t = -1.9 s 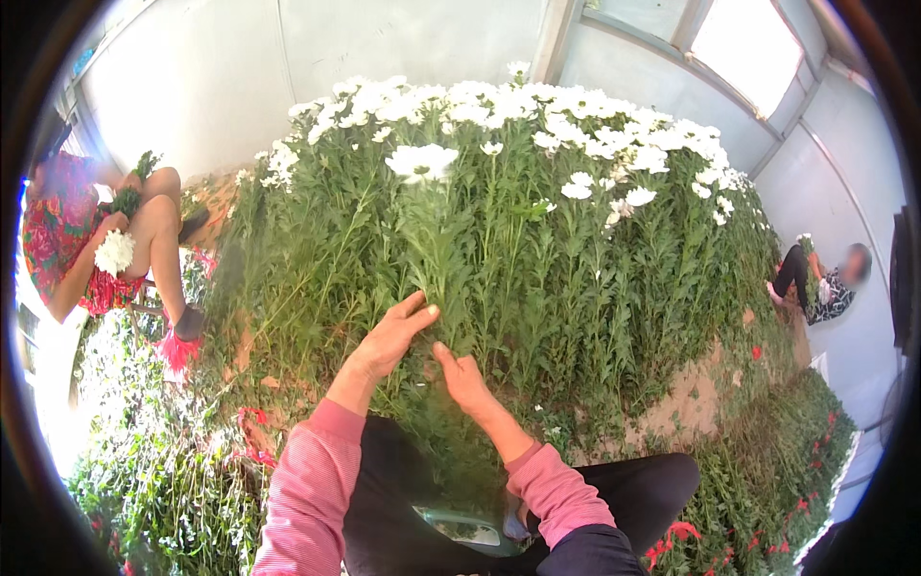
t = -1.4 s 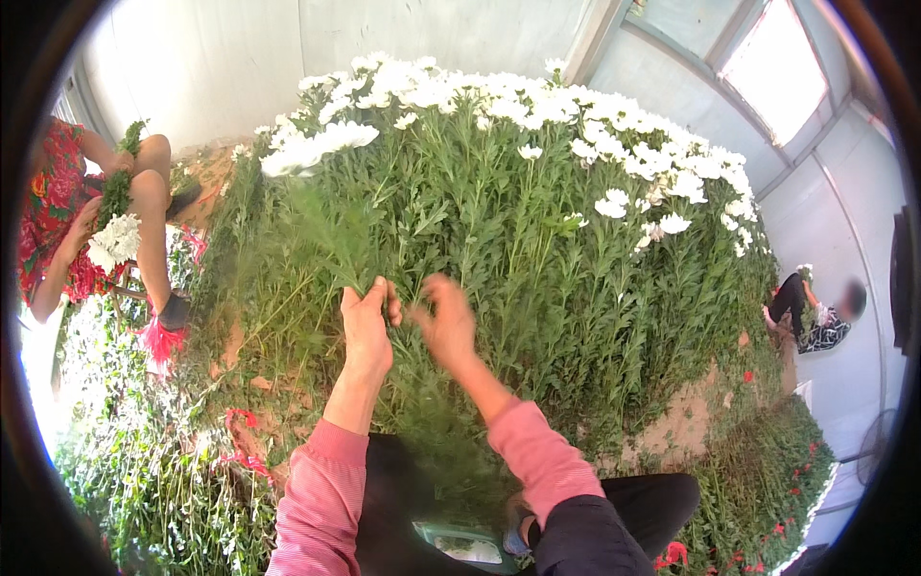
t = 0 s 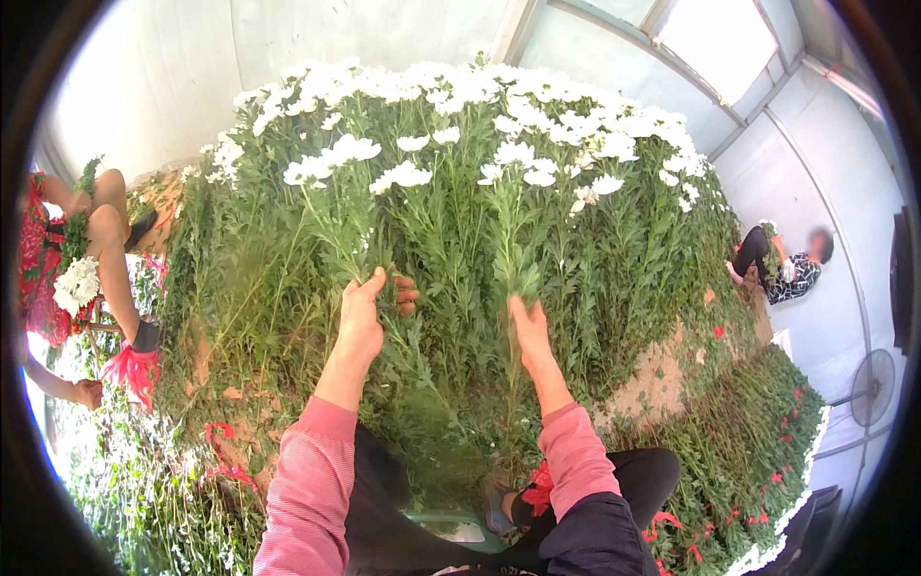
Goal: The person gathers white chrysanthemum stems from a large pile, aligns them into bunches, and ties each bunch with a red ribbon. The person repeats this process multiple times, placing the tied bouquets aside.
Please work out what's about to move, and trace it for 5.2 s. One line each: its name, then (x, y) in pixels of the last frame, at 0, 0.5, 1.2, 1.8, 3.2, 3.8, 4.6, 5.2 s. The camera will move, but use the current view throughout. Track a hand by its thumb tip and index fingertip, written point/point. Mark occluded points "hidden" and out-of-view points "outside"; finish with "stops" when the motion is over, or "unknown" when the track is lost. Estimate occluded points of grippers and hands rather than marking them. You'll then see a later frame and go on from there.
bunch of white chrysanthemums: (366, 266) (398, 268) (390, 273) (409, 281) (328, 325) (343, 304) (283, 316) (306, 304)
white chrysanthemum stem: (517, 288) (495, 284) (500, 302) hidden hidden hidden hidden hidden
small-bloomed white chrysanthemum stem: hidden hidden hidden hidden (481, 303) (481, 303) (481, 303) (496, 281)
left hand: (379, 267)/(387, 271) (413, 270)/(423, 270) (409, 271)/(391, 279) (431, 302)/(435, 301) (327, 336)/(353, 354) (362, 312)/(369, 320) (306, 322)/(300, 315) (327, 308)/(325, 305)
right hand: (511, 299)/(522, 289) (481, 310)/(495, 287) (491, 314)/(486, 311) (428, 216)/(400, 223) (510, 269)/(515, 259) (475, 286)/(483, 278) (457, 312)/(458, 298) (488, 285)/(488, 280)

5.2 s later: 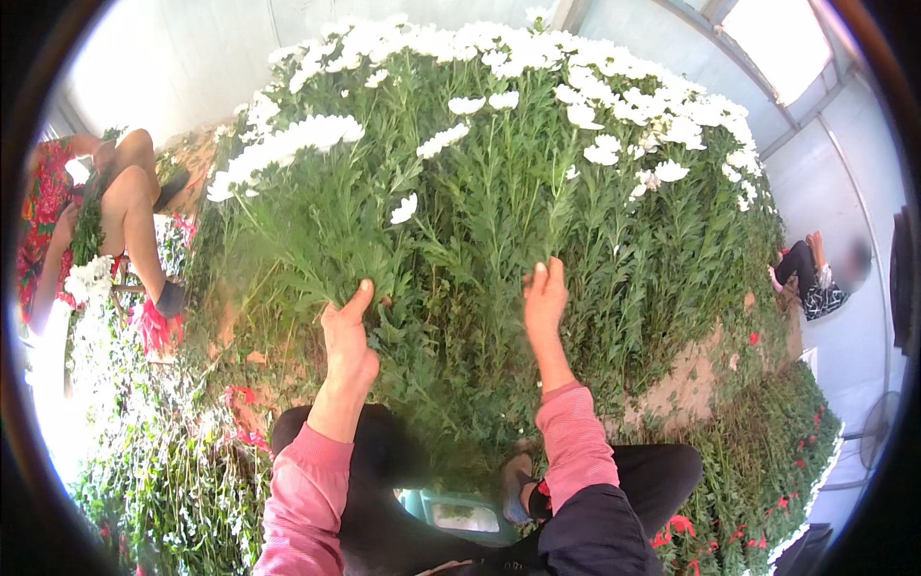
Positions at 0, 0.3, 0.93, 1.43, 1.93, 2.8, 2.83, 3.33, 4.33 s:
bunch of white chrysanthemums: (341, 274) (329, 276) (333, 274) (339, 272) (388, 264) (363, 267) (365, 266) (391, 259) (329, 273)
small-bloomed white chrysanthemum stem: (550, 262) (476, 292) (487, 285) (444, 277) stops
large-bloomed white chrysanthemum stem: hidden hidden hidden (637, 265) (599, 296) (555, 297) stops
left hand: (364, 280)/(362, 275) (357, 283)/(351, 279) (345, 278)/(341, 272) (358, 280)/(356, 270) (405, 269)/(402, 264) (382, 271)/(385, 268) (383, 271)/(386, 268) (420, 270)/(410, 269) (339, 269)/(341, 282)
right hand: (539, 265)/(540, 260) (482, 314)/(484, 301) (485, 298)/(496, 287) (615, 263)/(641, 257) (576, 302)/(595, 288) (604, 315)/(612, 300) (603, 317)/(611, 302) (614, 310)/(626, 302) (482, 247)/(499, 233)

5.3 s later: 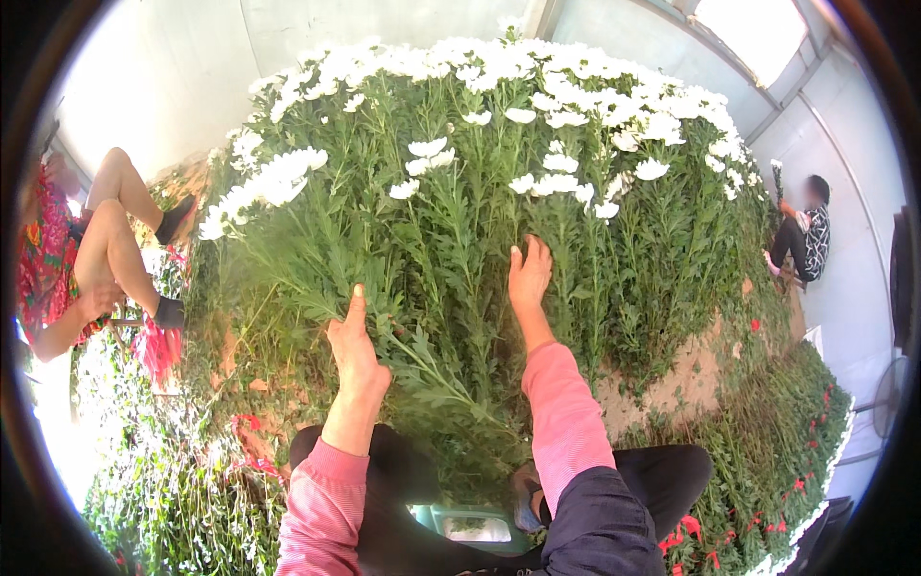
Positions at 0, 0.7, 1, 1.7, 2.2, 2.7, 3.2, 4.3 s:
bunch of white chrysanthemums: (340, 288) (368, 283) (382, 282) (401, 273) (390, 279) (302, 314) (321, 294) (365, 286)
white chrysanthemum stem: hidden (483, 225) (583, 123) (441, 301) hidden hidden hidden hidden
leafy white chrysanthemum stem: hidden hidden hidden hidden hidden (472, 289) (520, 214) (488, 288)
left hand: (357, 286)/(361, 297) (383, 290)/(385, 302) (405, 284)/(410, 291) (415, 281)/(418, 275) (394, 291)/(401, 296) (323, 306)/(322, 313) (339, 291)/(340, 299) (386, 286)/(386, 287)
right hand: (513, 248)/(529, 236) (478, 227)/(491, 224) (563, 140)/(569, 132) (446, 342)/(447, 323) (441, 354)/(446, 339) (463, 298)/(467, 299) (512, 240)/(513, 246) (482, 326)/(485, 305)

